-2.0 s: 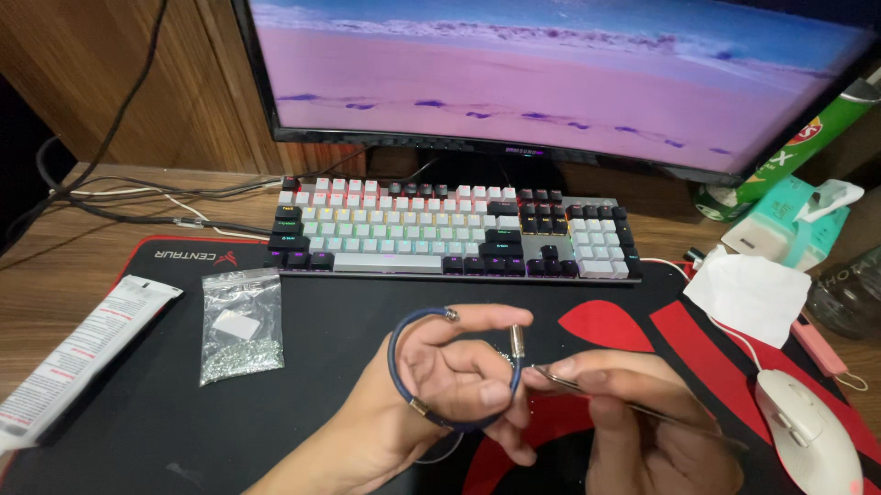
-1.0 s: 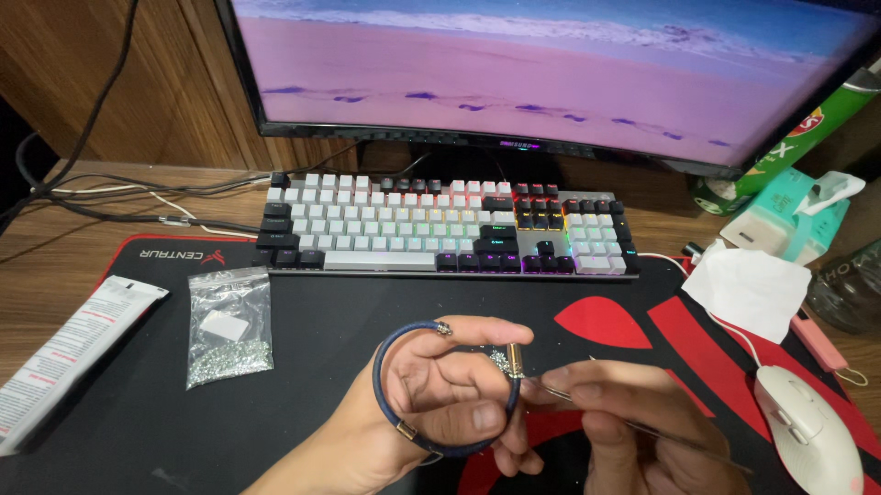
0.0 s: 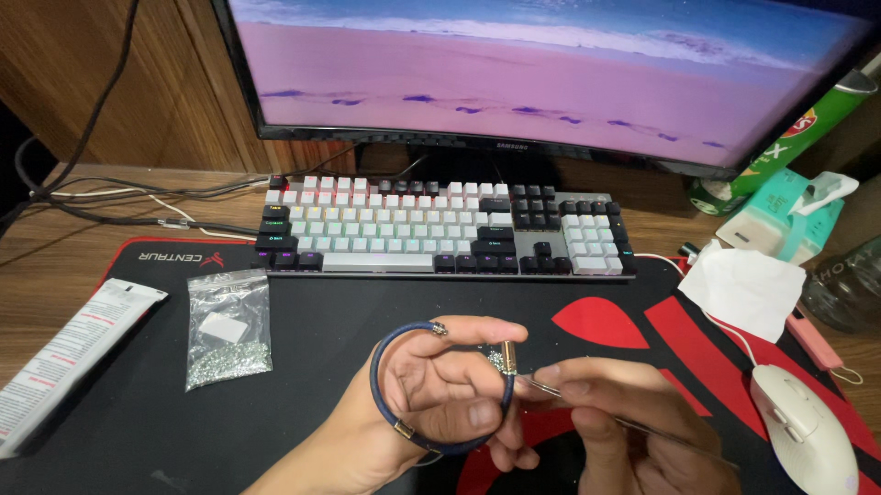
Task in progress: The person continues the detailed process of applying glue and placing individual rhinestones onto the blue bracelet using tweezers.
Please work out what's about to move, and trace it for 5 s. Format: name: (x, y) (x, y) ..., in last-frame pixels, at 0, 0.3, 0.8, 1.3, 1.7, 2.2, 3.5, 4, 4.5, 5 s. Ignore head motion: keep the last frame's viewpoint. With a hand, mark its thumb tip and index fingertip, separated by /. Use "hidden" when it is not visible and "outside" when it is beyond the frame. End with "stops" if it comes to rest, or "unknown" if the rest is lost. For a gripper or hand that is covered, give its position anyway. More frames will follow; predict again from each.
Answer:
blue cord bracelet with gold clasp: (442, 386) (442, 387) (411, 316) (404, 301) (403, 306) (406, 314) (410, 317) (413, 319) (410, 318) (420, 319)
metal tweezers: (629, 424) (632, 426) (594, 339) (570, 371) (573, 364) (564, 374) (550, 352) (550, 353) (555, 350) (580, 359)
left hand: (500, 414)/(524, 337) (501, 412)/(525, 338) (464, 328)/(469, 259) (446, 316)/(459, 251) (451, 319)/(460, 253) (457, 327)/(450, 266) (460, 327)/(454, 274) stops
right hand: (595, 396)/(564, 387) (603, 401)/(570, 394) (565, 336)/(551, 335) (544, 373)/(540, 369) (550, 368)/(549, 377) (543, 376)/(543, 384) (533, 357)/(526, 362) (534, 359)/(527, 363) (540, 353)/(535, 363) (556, 354)/(544, 365)

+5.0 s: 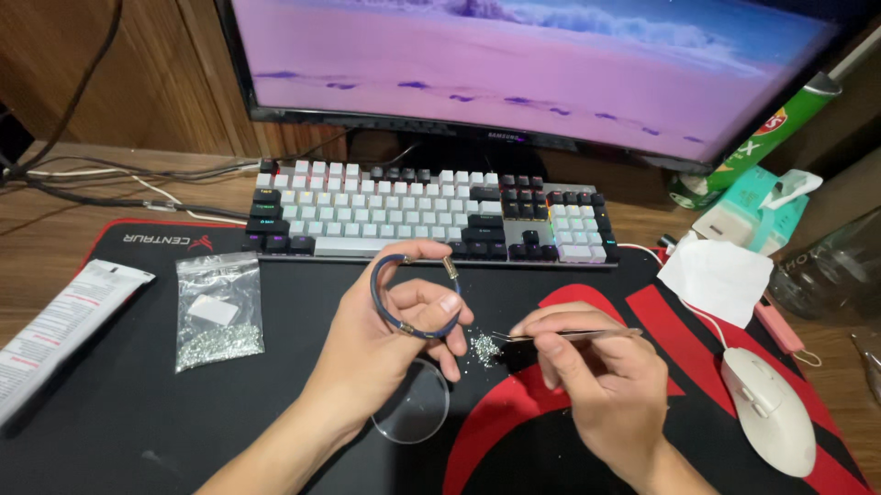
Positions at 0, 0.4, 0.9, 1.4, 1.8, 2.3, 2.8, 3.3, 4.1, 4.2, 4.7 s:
blue cord bracelet with gold clasp: (416, 296) (413, 300) (425, 312) (413, 306) (417, 309) (428, 323) (432, 331) (408, 308) stops
metal tweezers: (567, 334) (544, 326) (530, 349) (554, 344) (558, 345) (533, 358) (539, 362) (537, 358) (543, 347) (552, 332) (543, 325)
left hand: (459, 302)/(451, 257) (459, 304)/(451, 256) (465, 314)/(456, 269) (464, 309)/(454, 258) (469, 317)/(459, 264) (481, 329)/(469, 275) (484, 334)/(473, 284) (460, 308)/(448, 261) stops
right hand: (545, 329)/(533, 340) (519, 316)/(508, 314) (503, 337)/(496, 332) (524, 335)/(517, 326) (538, 327)/(509, 319) (477, 341)/(486, 331) (492, 338)/(497, 342) (523, 361)/(517, 361) (524, 351)/(525, 351) (546, 335)/(528, 329) (539, 324)/(522, 333)

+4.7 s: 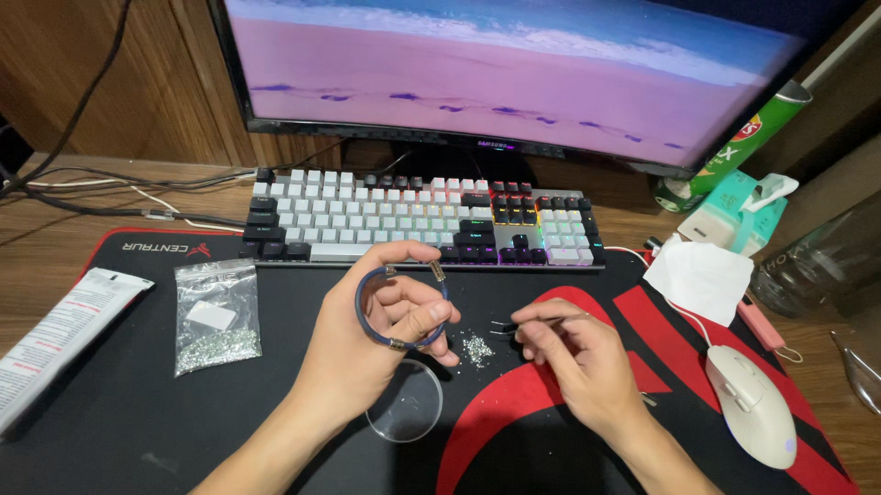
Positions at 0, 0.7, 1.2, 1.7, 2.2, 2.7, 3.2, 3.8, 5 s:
metal tweezers: (534, 325) (532, 331) (531, 333) (532, 333) (533, 333) (535, 332) (544, 329) (560, 352) (559, 345)
right hand: (530, 324)/(513, 332) (521, 338)/(520, 354) (517, 341)/(513, 349) (517, 340)/(513, 349) (519, 340)/(513, 348) (522, 339)/(519, 352) (531, 335)/(533, 351) (546, 355)/(539, 362) (544, 350)/(537, 357)

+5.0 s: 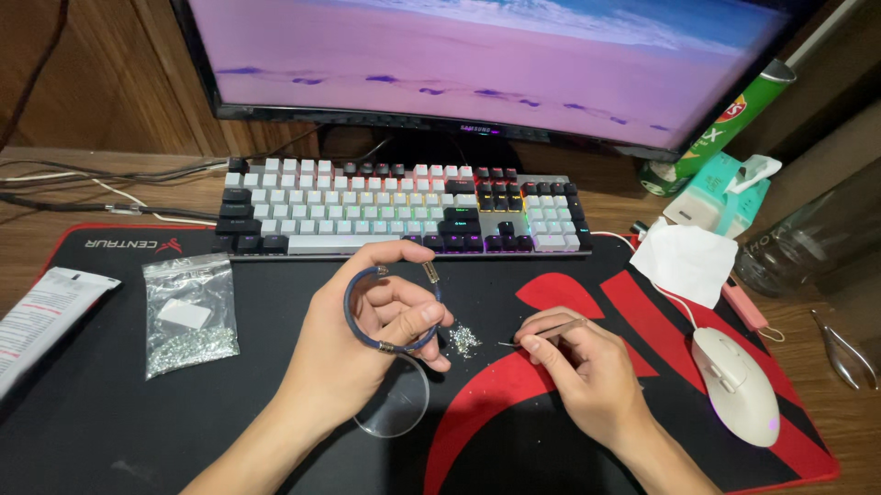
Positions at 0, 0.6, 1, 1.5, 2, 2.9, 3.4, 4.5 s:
metal tweezers: (545, 333) (538, 354) (544, 339) (545, 335) (544, 333) (538, 343) (541, 337) (530, 342)
right hand: (530, 339)/(523, 346) (525, 358)/(516, 356) (530, 342)/(524, 346) (532, 342)/(525, 349) (530, 339)/(523, 344) (523, 348)/(516, 349) (524, 341)/(517, 342) (524, 362)/(517, 352)

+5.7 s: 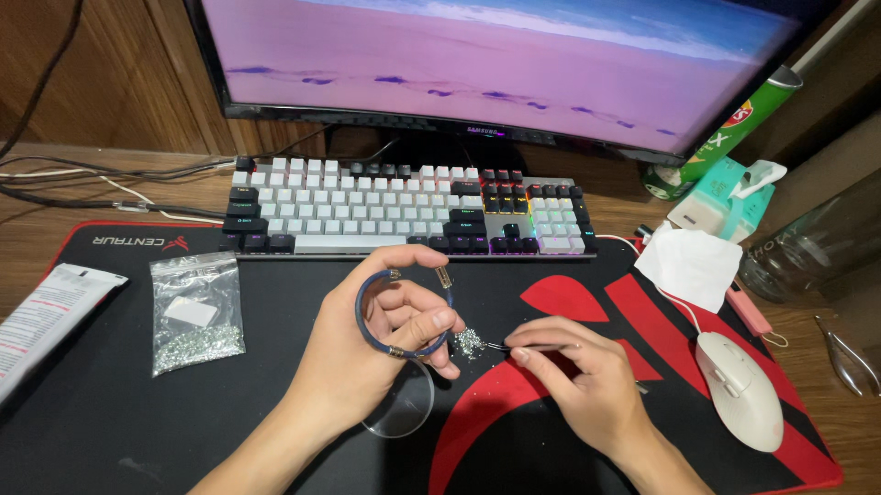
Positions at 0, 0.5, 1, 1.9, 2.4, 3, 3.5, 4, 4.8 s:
blue cord bracelet with gold clasp: (403, 313) (405, 312) (404, 313) (404, 313) (405, 313) (406, 314) (399, 307) (339, 260) (351, 267)
metal tweezers: (533, 348) (528, 350) (527, 349) (528, 355) (527, 354) (526, 353) (515, 366) (410, 361) (413, 365)
tiny silver rhinestone: hidden hidden hidden hidden hidden (480, 356) (461, 368) (364, 370) (369, 375)
left hand: (453, 313)/(447, 268) (455, 313)/(448, 269) (454, 314)/(448, 268) (453, 313)/(447, 267) (455, 314)/(448, 268) (455, 314)/(448, 269) (447, 307)/(439, 264) (386, 253)/(368, 208) (400, 260)/(383, 218)
right hand: (516, 354)/(510, 349) (511, 354)/(505, 353) (508, 355)/(502, 353) (510, 361)/(504, 358) (508, 358)/(504, 356) (508, 359)/(504, 359) (492, 370)/(486, 371) (389, 368)/(387, 367) (394, 371)/(391, 372)

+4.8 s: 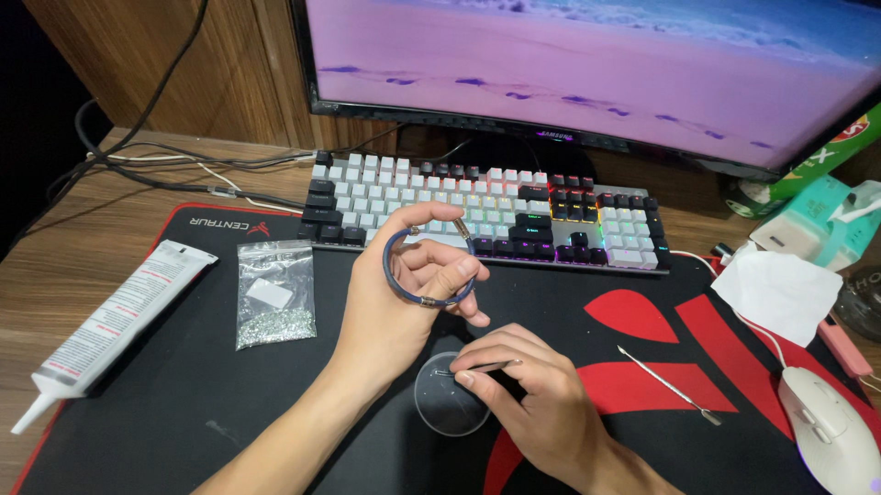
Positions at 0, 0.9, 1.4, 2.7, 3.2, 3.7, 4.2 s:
blue cord bracelet with gold clasp: (428, 265) (431, 266) (431, 267) (486, 326) stops
metal tweezers: (480, 367) (480, 367) (483, 367) (631, 353) stops
tiny silver rhinestone: (436, 373) (436, 372) (438, 372) (549, 308) (543, 309) stops
left hand: (478, 262)/(461, 219) (479, 264)/(465, 220) (479, 265)/(465, 220) (540, 333)/(532, 285) stops
right hand: (461, 371)/(457, 372) (461, 372)/(457, 373) (463, 369)/(459, 372) (599, 332)/(599, 330) (592, 330)/(592, 330) stops

